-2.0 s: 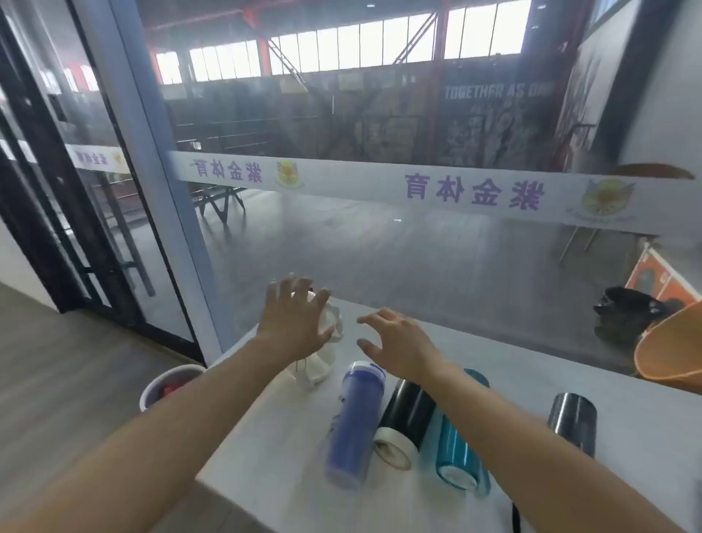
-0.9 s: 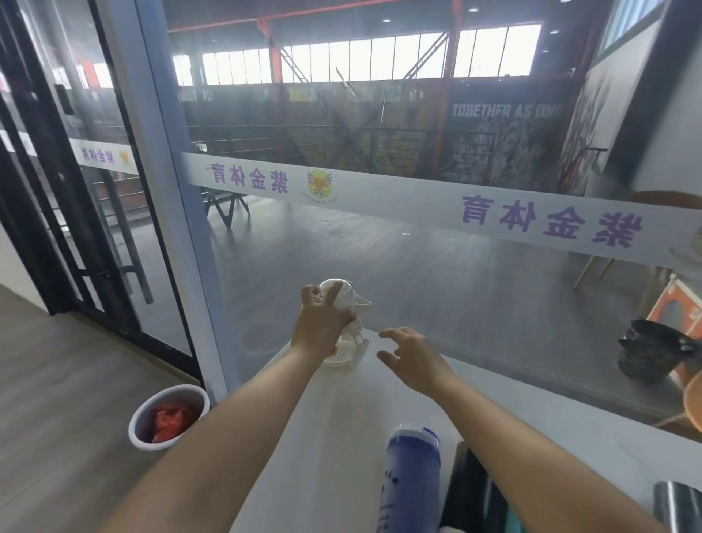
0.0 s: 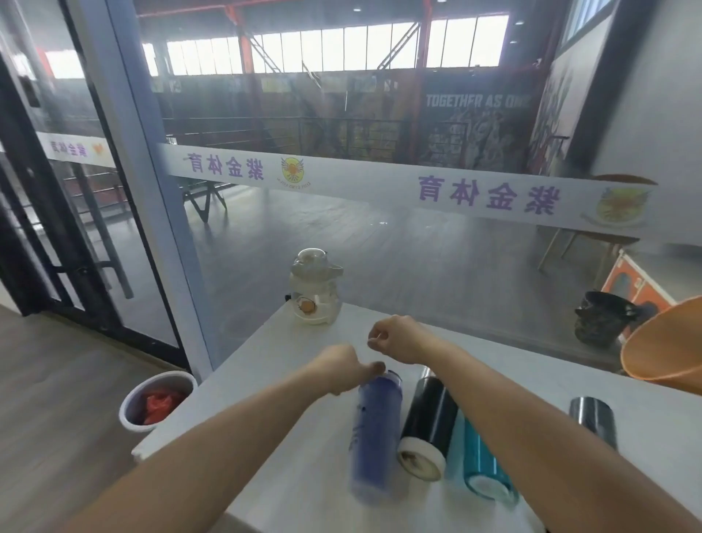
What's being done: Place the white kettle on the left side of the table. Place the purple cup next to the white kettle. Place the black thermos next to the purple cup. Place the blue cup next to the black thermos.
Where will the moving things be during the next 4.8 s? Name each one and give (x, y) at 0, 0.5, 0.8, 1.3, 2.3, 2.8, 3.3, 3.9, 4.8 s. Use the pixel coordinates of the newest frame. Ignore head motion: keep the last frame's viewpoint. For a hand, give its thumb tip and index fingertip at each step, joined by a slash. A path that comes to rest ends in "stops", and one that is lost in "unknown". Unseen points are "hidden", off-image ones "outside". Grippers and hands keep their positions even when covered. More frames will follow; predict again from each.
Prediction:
purple cup: (376, 436) (365, 410) (361, 344) (358, 305) (356, 295) stops
black thermos with silver and white bands: (429, 423) (429, 423) (429, 423) (429, 423) (429, 417) (416, 382) (414, 345) (395, 305) (392, 303)
blue translucent cup: (485, 456) (485, 456) (485, 456) (485, 456) (485, 456) (485, 456) (485, 456) (485, 456) (482, 431)
left hand: (382, 364)/(355, 377) (382, 388)/(361, 392) (373, 347)/(354, 330) (338, 350)/(329, 330) (447, 402)/(414, 407) (434, 385)/(405, 380) (412, 374)/(400, 339) (367, 375)/(359, 355) (516, 436)/(478, 418)
right hand: (370, 341)/(372, 341) (379, 356)/(382, 351) (354, 340)/(371, 316) (347, 306)/(367, 284) (454, 343)/(448, 354) (442, 352)/(458, 364) (409, 344)/(424, 320) (388, 307)/(405, 284) (524, 385)/(521, 398)

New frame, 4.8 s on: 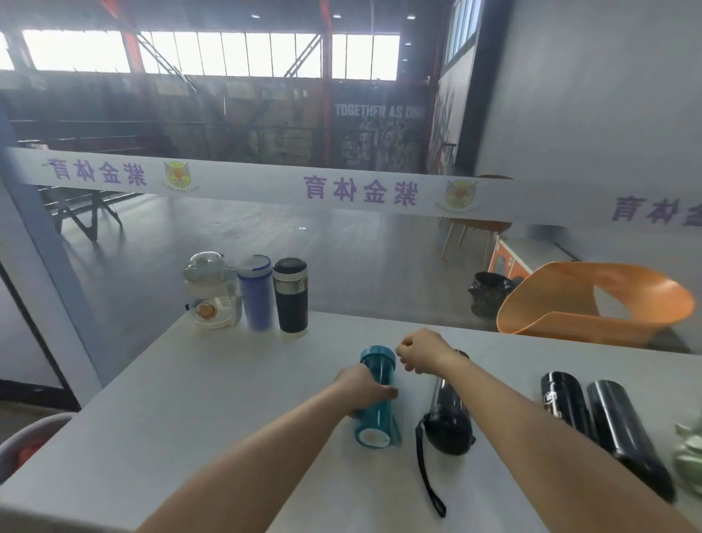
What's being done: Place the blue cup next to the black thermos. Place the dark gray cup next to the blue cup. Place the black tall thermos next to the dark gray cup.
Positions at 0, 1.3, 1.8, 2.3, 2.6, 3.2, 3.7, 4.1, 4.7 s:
blue translucent cup: (376, 396) (332, 301) stops
dark gray cup with strap: (450, 407) (450, 407) (450, 407) (460, 406) (457, 402) (408, 327) (372, 301) stops
left hand: (396, 389)/(369, 383) (305, 375)/(293, 354) (337, 363)/(325, 357) (433, 393)/(438, 402) (414, 393)/(424, 401) (347, 387)/(339, 370) (340, 372)/(330, 355) (340, 371)/(330, 355) (452, 376)/(440, 369)
right hand: (401, 347)/(401, 359) (326, 300)/(337, 287) (373, 298)/(373, 306) (490, 400)/(444, 372) (460, 421)/(439, 381) (397, 331)/(411, 317) (364, 318)/(378, 299) (360, 321)/(375, 302) (507, 333)/(508, 349)

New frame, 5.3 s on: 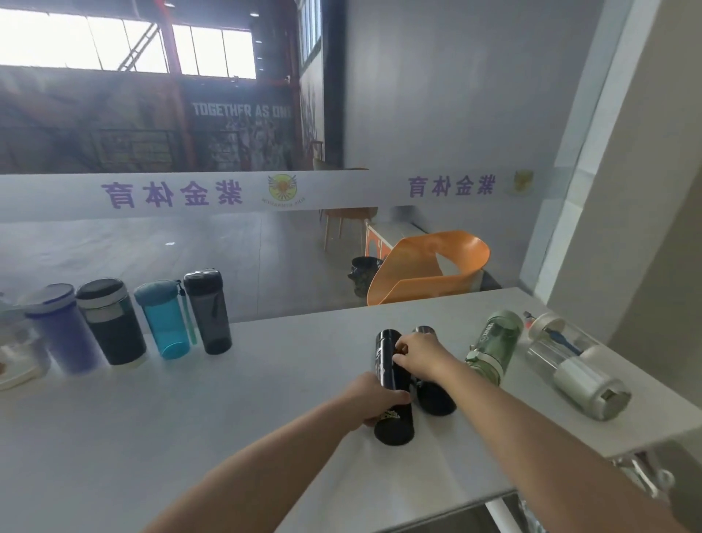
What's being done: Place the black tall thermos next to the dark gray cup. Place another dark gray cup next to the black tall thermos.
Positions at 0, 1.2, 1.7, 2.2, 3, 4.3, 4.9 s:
tall black thermos with gold print: (393, 387) (271, 313) (267, 305) (254, 296) stops
dark gray cup with strap: (432, 379) (432, 379) (432, 379) (432, 379) (432, 379) (331, 371) (320, 316)
left hand: (409, 397)/(386, 398) (239, 386)/(233, 371) (232, 376)/(221, 366) (233, 376)/(221, 362) (332, 356)/(331, 362) (326, 401)/(309, 357) (285, 374)/(275, 355)
right hand: (395, 355)/(398, 354) (263, 319)/(278, 293) (258, 339)/(273, 315) (245, 328)/(264, 304) (396, 318)/(398, 333) (359, 381)/(345, 343) (313, 335)/(329, 316)

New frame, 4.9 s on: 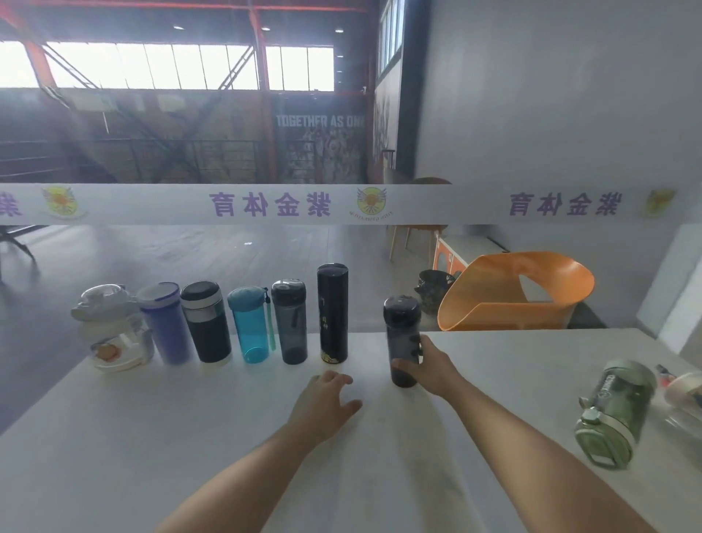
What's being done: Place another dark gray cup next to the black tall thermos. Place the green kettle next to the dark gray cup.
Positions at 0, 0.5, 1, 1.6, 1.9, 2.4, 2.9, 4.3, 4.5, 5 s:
dark gray cup with strap: (403, 341) (375, 322) stops
green kettle bottle: (615, 413) (615, 413) (615, 413) (614, 414) (618, 408) (555, 402) (475, 343) (420, 307) stops
small white cup with clear base: (687, 426) (687, 426) (687, 426) (687, 426) (687, 426) (687, 426) (687, 426) (687, 426) (687, 426) outside
left hand: (363, 399)/(352, 376) (354, 392)/(345, 377) (382, 384)/(376, 373) (601, 445)/(567, 410) (635, 456)/(590, 432) (537, 422)/(517, 397) (428, 338)/(440, 351) (384, 379)/(387, 379) (403, 380)/(407, 375) (560, 415)/(563, 407)
right hand: (394, 361)/(410, 341) (366, 346)/(384, 329) (427, 335)/(427, 347) (646, 406)/(614, 392) (666, 434)/(620, 408) (567, 429)/(545, 378) (467, 366)/(483, 328) (409, 329)/(425, 296) (443, 351)/(454, 321) (676, 410)/(692, 391)

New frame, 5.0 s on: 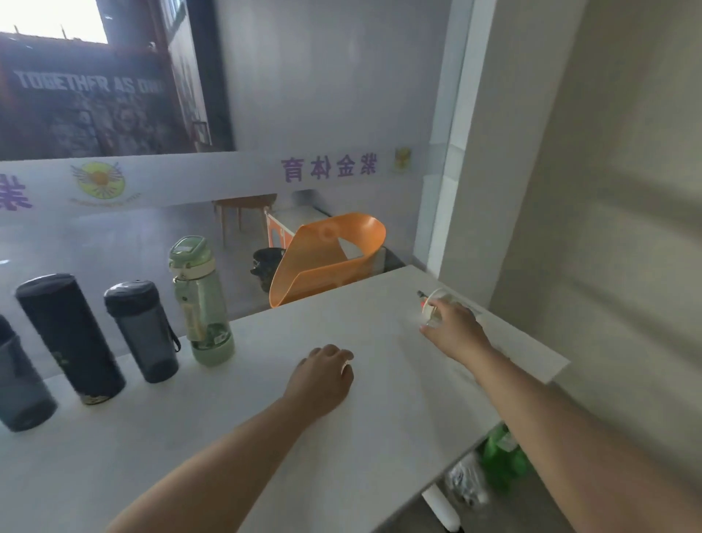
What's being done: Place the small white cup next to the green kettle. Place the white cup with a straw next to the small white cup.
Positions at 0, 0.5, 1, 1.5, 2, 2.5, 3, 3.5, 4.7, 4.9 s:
small white cup with clear base: (463, 346) (457, 348) (365, 334) (310, 317) (305, 318) (282, 309) (269, 302) stops
white-lidded clear cup with blue straw: (441, 304) (441, 304) (441, 304) (441, 304) (441, 304) (441, 304) (441, 304) (441, 304) (375, 308) (353, 305)
left hand: (346, 363)/(352, 353) (375, 372)/(381, 362) (314, 371)/(320, 360) (244, 367)/(250, 357) (242, 380)/(244, 368) (248, 392)/(242, 378) (247, 390)/(243, 376) (326, 363)/(319, 348) (323, 372)/(318, 359) (302, 375)/(296, 366)
right hand: (420, 326)/(430, 307) (459, 374)/(481, 341) (370, 360)/(382, 325) (282, 310)/(301, 278) (277, 334)/(311, 292) (263, 336)/(288, 307) (256, 328)/(282, 300) (378, 311)/(392, 288) (369, 314)/(396, 304) (346, 317)/(373, 300)

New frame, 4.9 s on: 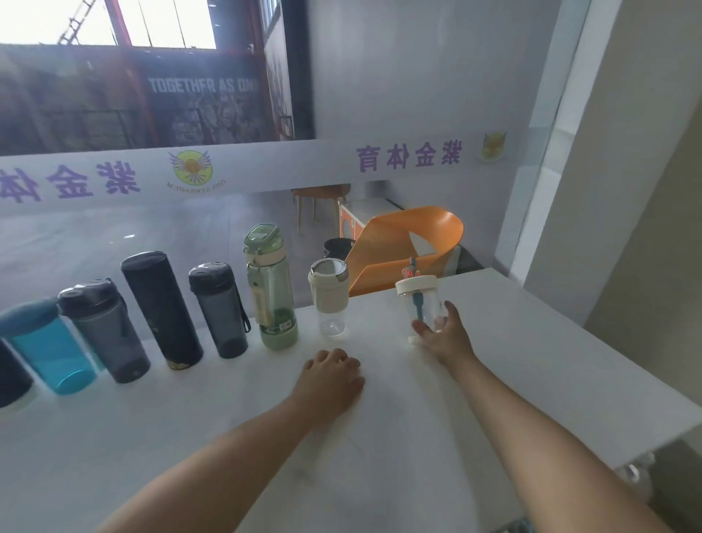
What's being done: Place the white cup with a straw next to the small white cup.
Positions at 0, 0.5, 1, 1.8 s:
white-lidded clear cup with blue straw: (421, 307) (429, 315) (390, 295) (380, 291)
left hand: (360, 375)/(355, 364) (357, 374)/(352, 364) (348, 363)/(342, 354) (342, 321)/(320, 309)
right hand: (412, 319)/(444, 304) (409, 340)/(439, 324) (371, 317)/(397, 302) (365, 312)/(390, 294)

